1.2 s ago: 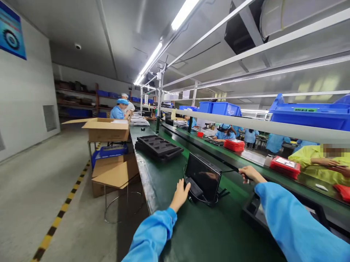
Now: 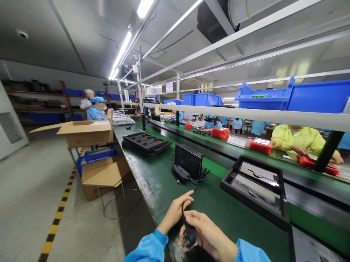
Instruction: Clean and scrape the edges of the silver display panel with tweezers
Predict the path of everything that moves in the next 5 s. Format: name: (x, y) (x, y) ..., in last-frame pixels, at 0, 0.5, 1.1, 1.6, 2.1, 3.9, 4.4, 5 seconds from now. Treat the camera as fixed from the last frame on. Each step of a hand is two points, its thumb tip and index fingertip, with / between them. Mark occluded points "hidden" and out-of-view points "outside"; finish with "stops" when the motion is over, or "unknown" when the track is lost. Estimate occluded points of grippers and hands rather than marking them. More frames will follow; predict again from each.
small black monitor on a stand: (188, 163) (188, 163) (188, 163) (189, 163) (173, 155) hidden hidden hidden
black monitor power cable: (179, 177) (163, 162) (169, 167) (169, 167) (169, 167) hidden hidden hidden
left hand: (191, 201)/(194, 201) (180, 160)/(177, 158) (181, 161)/(177, 158) (183, 170)/(177, 165) (165, 160)/(161, 157) unknown
right hand: (186, 214)/(182, 218) (194, 187)/(188, 174) (198, 201)/(196, 189) (196, 178)/(198, 176) (180, 166)/(181, 166) unknown

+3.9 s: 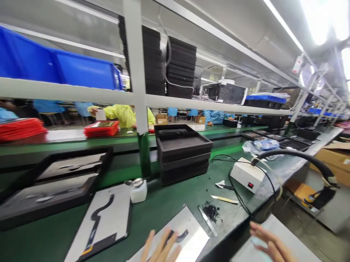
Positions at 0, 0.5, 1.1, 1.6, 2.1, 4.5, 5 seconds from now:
black power cord of the white device: (264, 173) (260, 166) (276, 145) (322, 145) (343, 189) (269, 179) (303, 188)
right hand: (265, 227)/(256, 218) (269, 171)/(268, 174) (282, 124)/(278, 132) (325, 112)/(328, 114) (338, 153)/(339, 158) (284, 205)/(271, 208) unknown

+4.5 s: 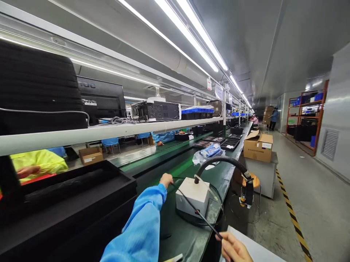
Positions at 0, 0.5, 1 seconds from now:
black power cord of the white device: (198, 212) (224, 213) (261, 214)

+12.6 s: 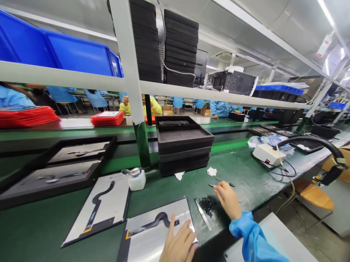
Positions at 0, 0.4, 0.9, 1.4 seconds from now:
metal tweezers: (203, 214) (199, 209) (220, 195) (215, 194)
left hand: (190, 239)/(197, 237) (191, 224)/(194, 215) (210, 213)/(202, 196) (208, 206)/(205, 189)
right hand: (215, 190)/(212, 192) (207, 214)/(204, 216) (226, 198)/(224, 201) (221, 199)/(218, 201)

